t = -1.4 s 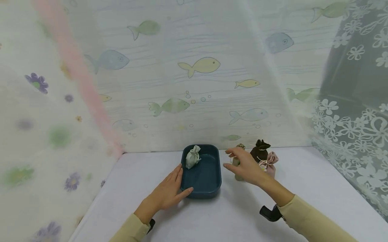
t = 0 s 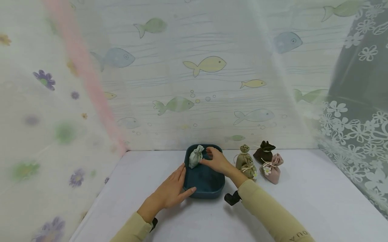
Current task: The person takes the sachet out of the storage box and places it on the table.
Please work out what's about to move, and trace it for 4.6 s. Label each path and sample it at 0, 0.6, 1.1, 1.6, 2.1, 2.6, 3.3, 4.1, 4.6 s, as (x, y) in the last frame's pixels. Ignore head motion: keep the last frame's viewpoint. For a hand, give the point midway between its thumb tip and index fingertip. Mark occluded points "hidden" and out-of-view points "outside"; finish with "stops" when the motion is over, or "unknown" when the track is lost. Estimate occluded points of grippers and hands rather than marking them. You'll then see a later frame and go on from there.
pale green fabric sachet: (195, 157) (196, 157) (195, 157) (196, 159) (197, 160) (197, 160) (212, 165) (240, 173) (250, 180)
right hand: (201, 154) (200, 154) (198, 154) (198, 155) (196, 158) (196, 156) (213, 162) (239, 171) (251, 176)

